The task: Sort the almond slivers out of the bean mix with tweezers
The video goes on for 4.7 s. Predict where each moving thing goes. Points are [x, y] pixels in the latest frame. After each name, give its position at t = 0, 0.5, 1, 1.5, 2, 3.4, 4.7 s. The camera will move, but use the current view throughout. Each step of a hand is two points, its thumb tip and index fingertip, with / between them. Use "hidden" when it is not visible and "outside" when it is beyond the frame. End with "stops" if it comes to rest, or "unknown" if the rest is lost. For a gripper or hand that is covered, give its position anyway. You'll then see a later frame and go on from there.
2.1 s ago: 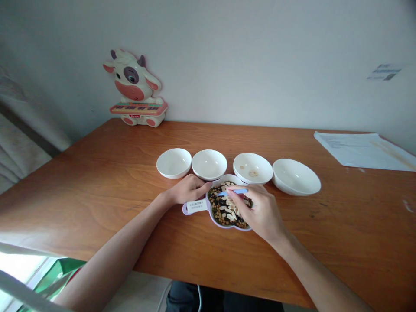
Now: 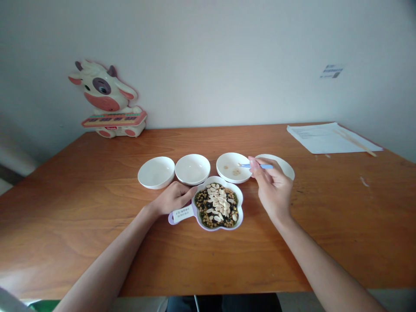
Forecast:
blue tweezers: [255, 166] [248, 175] [246, 180] [236, 184] [213, 201] [223, 188] [238, 179]
right hand: [253, 165]/[249, 159] [243, 171]/[237, 162] [244, 179]/[237, 171] [231, 187]/[223, 180] [210, 205]/[202, 199] [221, 191]/[216, 184] [235, 180]/[232, 177]

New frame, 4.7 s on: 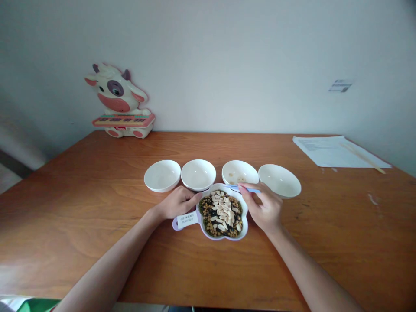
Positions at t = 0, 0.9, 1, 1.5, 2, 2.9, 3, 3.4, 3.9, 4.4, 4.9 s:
blue tweezers: [244, 188] [248, 195] [248, 198] [253, 189] [251, 191] [251, 199] [251, 199] [255, 191] [253, 186] [254, 185] [249, 191]
right hand: [242, 189]/[239, 186] [248, 195]/[244, 196] [249, 197]/[244, 199] [254, 189]/[247, 187] [246, 195]/[242, 192] [249, 200]/[243, 200] [247, 200]/[241, 201] [253, 192]/[245, 192] [252, 184]/[247, 182] [251, 188]/[242, 183] [246, 193]/[243, 197]

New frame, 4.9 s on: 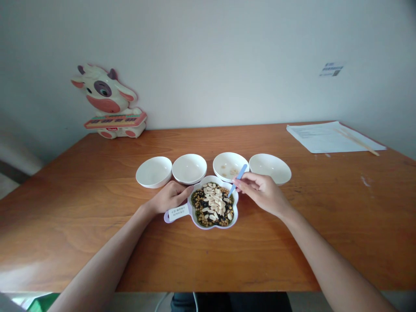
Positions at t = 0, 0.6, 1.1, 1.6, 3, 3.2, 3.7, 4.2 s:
blue tweezers: [237, 180] [237, 182] [234, 184] [255, 165] [244, 192] [245, 193] [253, 203] [251, 206]
pale almond sliver: hidden hidden [227, 200] [235, 173] hidden hidden hidden hidden
right hand: [234, 183]/[233, 187] [233, 184]/[234, 190] [230, 187]/[231, 193] [251, 165]/[247, 165] [237, 200]/[240, 198] [237, 200]/[240, 199] [243, 200]/[248, 207] [240, 202]/[241, 206]

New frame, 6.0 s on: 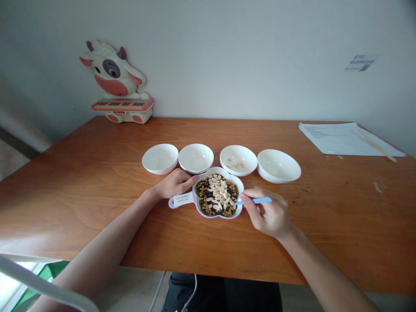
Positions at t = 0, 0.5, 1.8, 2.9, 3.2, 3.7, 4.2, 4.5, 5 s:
blue tweezers: [252, 201] [257, 218] [260, 209] [251, 210] [251, 210] [276, 169] [269, 162] [265, 175] [251, 188]
pale almond sliver: hidden hidden hidden hidden [227, 200] [241, 164] hidden hidden hidden
right hand: [243, 197]/[242, 200] [244, 211]/[241, 214] [252, 206]/[245, 206] [243, 210]/[238, 206] [242, 210]/[238, 208] [260, 168]/[260, 166] [259, 163]/[259, 161] [254, 175]/[252, 176] [243, 191]/[243, 193]

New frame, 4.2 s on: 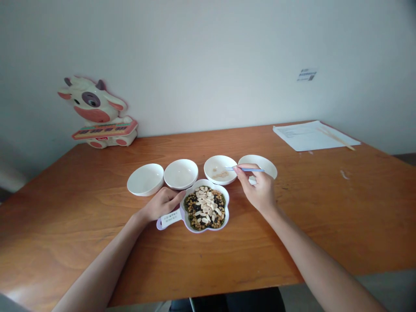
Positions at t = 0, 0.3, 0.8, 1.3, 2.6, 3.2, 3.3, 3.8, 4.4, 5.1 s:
blue tweezers: [245, 169] [242, 182] [233, 196] [232, 197] [233, 196] [245, 223] [241, 230] [232, 227] [230, 225] [235, 170]
right hand: [237, 171]/[237, 169] [233, 184]/[231, 184] [226, 201]/[227, 203] [225, 200]/[227, 203] [226, 198]/[226, 201] [235, 225]/[231, 218] [232, 228]/[229, 220] [226, 226]/[224, 219] [224, 223]/[222, 217] [227, 174]/[227, 171]

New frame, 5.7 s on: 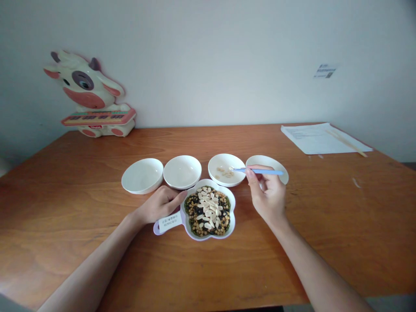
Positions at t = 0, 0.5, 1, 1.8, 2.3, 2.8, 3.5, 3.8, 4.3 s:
blue tweezers: [257, 171] [255, 173] [236, 193] [240, 182] [236, 182] [225, 202] [218, 229] [218, 235] [214, 226]
right hand: [248, 172]/[247, 169] [245, 174]/[244, 171] [227, 197]/[223, 194] [237, 185]/[232, 187] [232, 183]/[225, 181] [220, 207]/[214, 206] [214, 234]/[205, 232] [215, 237]/[205, 237] [214, 229]/[203, 229]

